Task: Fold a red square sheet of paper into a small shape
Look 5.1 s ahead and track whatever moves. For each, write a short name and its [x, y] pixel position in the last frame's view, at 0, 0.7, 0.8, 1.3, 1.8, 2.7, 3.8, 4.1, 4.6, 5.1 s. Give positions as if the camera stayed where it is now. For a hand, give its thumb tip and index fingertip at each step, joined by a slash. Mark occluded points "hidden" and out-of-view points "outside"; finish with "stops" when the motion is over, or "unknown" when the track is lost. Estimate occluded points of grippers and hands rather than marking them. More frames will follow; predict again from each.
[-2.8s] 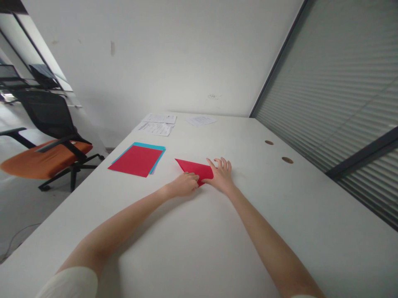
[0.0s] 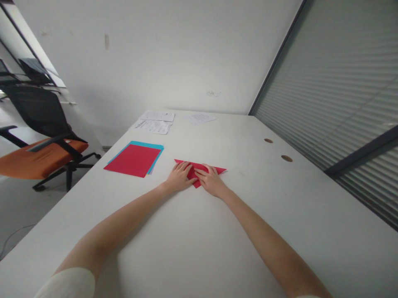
right hand: [199, 178]/[193, 173] [200, 179]/[195, 176] [200, 179]/[195, 176] [200, 179]/[195, 174] [202, 178]/[198, 174] [224, 176]/[218, 173] [203, 189]/[201, 173] [221, 182]/[218, 169] [218, 173]/[215, 164] [214, 184]/[210, 172]

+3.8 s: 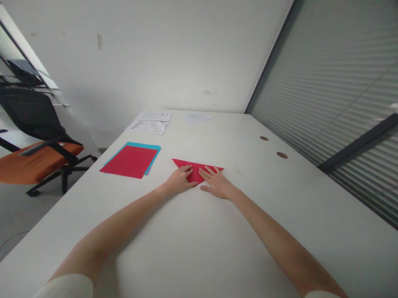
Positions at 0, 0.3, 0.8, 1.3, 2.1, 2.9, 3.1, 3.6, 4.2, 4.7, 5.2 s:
right hand: [199, 188]/[197, 172] [217, 181]/[214, 168] [214, 171]/[211, 162] [210, 182]/[206, 171] [201, 188]/[197, 177] [231, 168]/[226, 164] [232, 165]/[229, 158] [203, 183]/[201, 174] [198, 188]/[194, 180] stops

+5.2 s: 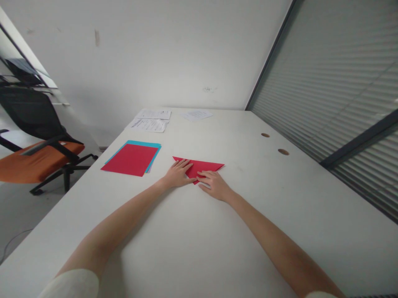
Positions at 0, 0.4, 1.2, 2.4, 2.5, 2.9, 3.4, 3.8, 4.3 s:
red paper folded into a triangle: [197, 168] [197, 168] [195, 167] [194, 166] [194, 167] [203, 158] [204, 146] [204, 144] [202, 143]
left hand: [196, 179]/[193, 164] [191, 171]/[188, 160] [183, 158]/[182, 157] [194, 134]/[193, 136] [195, 134]/[193, 137] [198, 154]/[197, 154] [190, 136]/[187, 138] [187, 133]/[184, 138] [185, 129]/[186, 135]
right hand: [199, 185]/[195, 179] [199, 185]/[196, 179] [201, 171]/[198, 163] [194, 148]/[191, 149] [194, 147]/[192, 150] [212, 134]/[210, 137] [234, 126]/[232, 130] [225, 128]/[225, 130] [226, 128]/[226, 129]

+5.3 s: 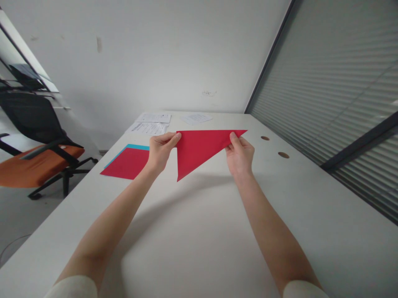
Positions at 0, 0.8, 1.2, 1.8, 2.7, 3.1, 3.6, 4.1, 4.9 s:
right hand: [232, 133]/[230, 138] [238, 130]/[236, 134] [241, 130]/[241, 133] [244, 130]/[243, 133] [243, 130]/[245, 134] [245, 130]/[238, 134] [237, 132]/[238, 136] stops

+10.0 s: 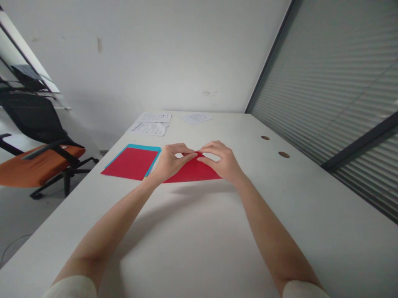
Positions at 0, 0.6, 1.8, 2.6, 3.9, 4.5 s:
red paper folded into a triangle: [195, 171] [200, 170] [201, 151] [201, 149] [204, 172] [204, 173]
left hand: [198, 153]/[198, 156] [197, 154]/[196, 157] [179, 135]/[178, 134] [167, 129]/[169, 132] [200, 178]/[197, 180] [197, 184]/[194, 187]
right hand: [197, 158]/[196, 155] [203, 154]/[203, 157] [223, 137]/[222, 141] [223, 137]/[223, 139] [203, 179]/[200, 182] [199, 186]/[199, 188]

